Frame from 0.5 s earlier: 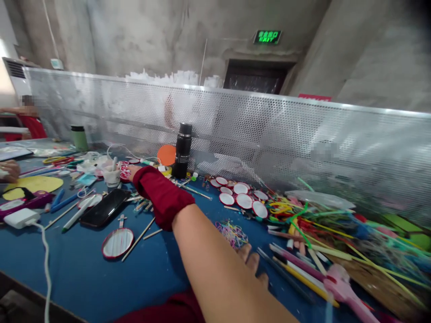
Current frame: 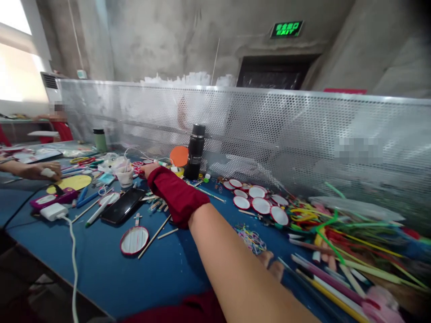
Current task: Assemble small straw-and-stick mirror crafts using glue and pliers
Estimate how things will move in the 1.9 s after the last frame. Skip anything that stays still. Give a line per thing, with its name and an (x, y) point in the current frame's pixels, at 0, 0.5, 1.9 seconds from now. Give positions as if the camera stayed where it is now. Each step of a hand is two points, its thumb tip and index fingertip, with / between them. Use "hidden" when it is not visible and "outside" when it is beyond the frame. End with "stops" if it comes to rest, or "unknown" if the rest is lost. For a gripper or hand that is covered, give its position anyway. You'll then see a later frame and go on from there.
small round red-rimmed mirror: (139, 169) (172, 173) (277, 236)
right hand: (136, 175)/(138, 171) (170, 170)/(168, 165) (278, 239)/(275, 221)

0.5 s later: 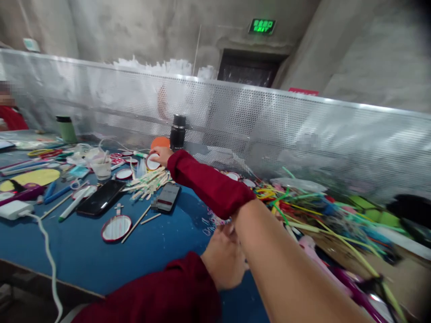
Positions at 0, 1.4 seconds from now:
small round red-rimmed mirror: (154, 161) (245, 210)
left hand: (254, 260)/(253, 244) (226, 206)/(225, 197)
right hand: (152, 160)/(149, 155) (245, 211)/(243, 198)

